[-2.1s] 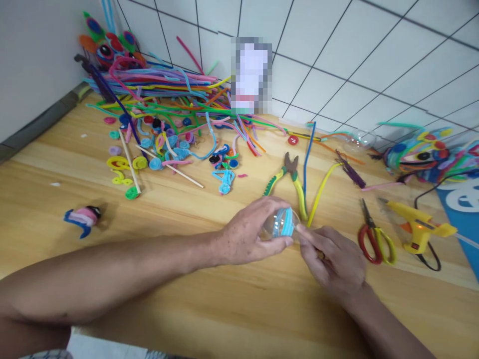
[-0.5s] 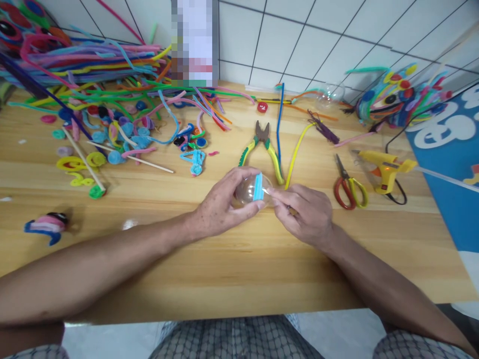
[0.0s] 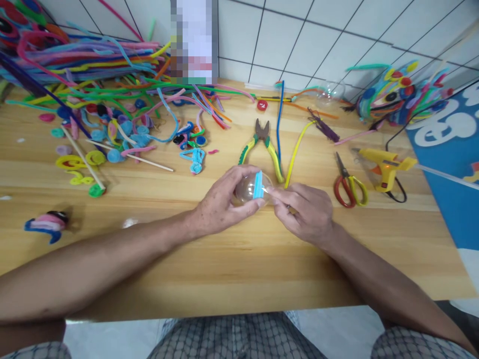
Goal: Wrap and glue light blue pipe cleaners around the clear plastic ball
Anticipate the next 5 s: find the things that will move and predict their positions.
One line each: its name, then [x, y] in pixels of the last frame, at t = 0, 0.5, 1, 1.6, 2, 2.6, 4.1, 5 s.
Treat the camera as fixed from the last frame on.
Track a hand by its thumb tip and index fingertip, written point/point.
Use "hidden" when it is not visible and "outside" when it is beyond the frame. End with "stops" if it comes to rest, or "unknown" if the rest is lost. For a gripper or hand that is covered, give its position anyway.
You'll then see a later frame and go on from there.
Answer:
small silver scissors: [280, 198] [279, 198] [279, 198] [297, 184] [307, 162] [306, 166] stops
left hand: [262, 202]/[263, 174] [261, 203]/[262, 174] [261, 202]/[262, 174] [258, 205]/[260, 174] [258, 203]/[261, 175] [262, 208]/[266, 176] [259, 204]/[259, 172] [251, 195]/[250, 163]
right hand: [279, 194]/[264, 190] [278, 194]/[264, 188] [277, 195]/[263, 190] [289, 180]/[284, 172] [304, 160]/[300, 155] [263, 202]/[269, 171] [257, 198]/[262, 169] [247, 199]/[251, 162]

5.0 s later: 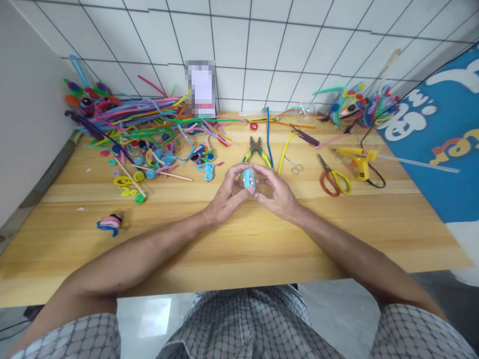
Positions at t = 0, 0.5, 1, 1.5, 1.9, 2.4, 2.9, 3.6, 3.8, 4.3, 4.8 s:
left hand: [251, 189]/[248, 167] [255, 194]/[254, 171] [254, 196]/[254, 171] [254, 195]/[254, 171] [254, 195]/[254, 171] stops
right hand: [249, 194]/[248, 166] [253, 198]/[255, 168] [253, 198]/[256, 169] [254, 200]/[256, 168] [254, 200]/[256, 170] [254, 202]/[256, 171] [254, 202]/[256, 171] [253, 202]/[255, 171] [253, 204]/[255, 172] [255, 203]/[258, 177] [256, 201]/[258, 176]

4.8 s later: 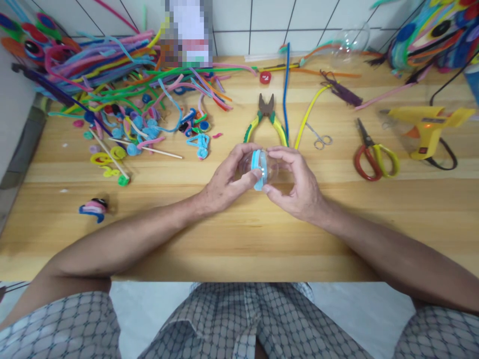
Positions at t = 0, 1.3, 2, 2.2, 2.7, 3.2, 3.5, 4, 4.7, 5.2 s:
left hand: [262, 174]/[262, 152] [262, 172]/[262, 154] [265, 183]/[265, 154] [266, 183]/[265, 153] [268, 188]/[266, 153] [268, 190]/[266, 152] [267, 187]/[266, 152] [263, 178]/[266, 153] [261, 173]/[266, 157] [260, 172]/[266, 158]
right hand: [262, 188]/[266, 155] [265, 184]/[260, 171] [268, 184]/[256, 170] [268, 184]/[255, 169] [268, 184]/[257, 169] [268, 184]/[255, 168] [267, 184]/[256, 169] [264, 185]/[256, 169] [263, 192]/[257, 176] [262, 193]/[258, 179]

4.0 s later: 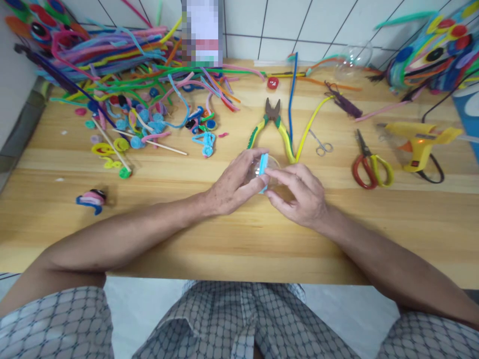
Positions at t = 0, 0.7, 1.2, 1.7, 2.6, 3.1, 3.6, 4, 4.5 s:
right hand: [268, 187]/[262, 171] [267, 194]/[264, 177] [265, 194]/[265, 180] [262, 194]/[265, 187] [264, 195]/[267, 190] [265, 194]/[267, 186] [265, 192]/[266, 203] stops

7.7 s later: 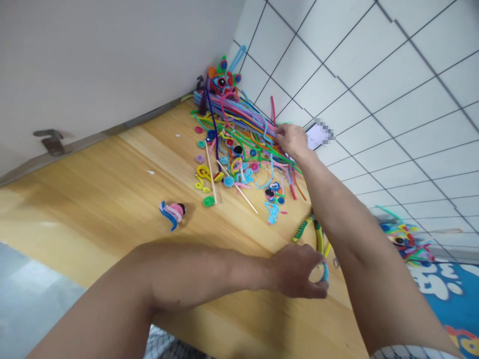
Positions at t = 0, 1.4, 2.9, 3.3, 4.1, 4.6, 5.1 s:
clear plastic ball with light blue bands: [318, 272] [316, 273] [311, 282] [312, 272] [315, 269] stops
long light blue pipe cleaner: hidden [327, 190] [303, 225] hidden hidden outside [383, 249]
left hand: [326, 288]/[322, 268] [318, 285]/[322, 269] [307, 293]/[326, 280] [312, 283]/[324, 266] [312, 278]/[331, 266] [310, 274]/[327, 261] [316, 278]/[327, 260]
right hand: [279, 137]/[275, 133] [369, 235]/[367, 236] [323, 266]/[317, 270] unknown

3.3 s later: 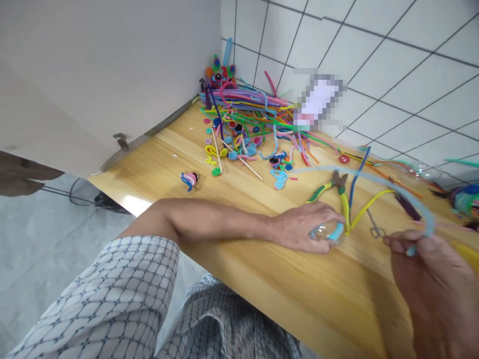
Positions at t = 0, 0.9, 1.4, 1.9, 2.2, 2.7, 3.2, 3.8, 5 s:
clear plastic ball with light blue bands: [329, 232] [328, 225] [326, 222] [327, 223] stops
long light blue pipe cleaner: hidden hidden outside [415, 189] [404, 203] [397, 197] [387, 208] [395, 208] [381, 197]
left hand: [329, 243]/[346, 227] [326, 235]/[347, 221] [324, 232]/[343, 217] [329, 234]/[343, 216] [329, 236]/[344, 216] [331, 237]/[345, 217] [328, 236]/[345, 218] [328, 235]/[345, 218] [333, 238]/[347, 218]

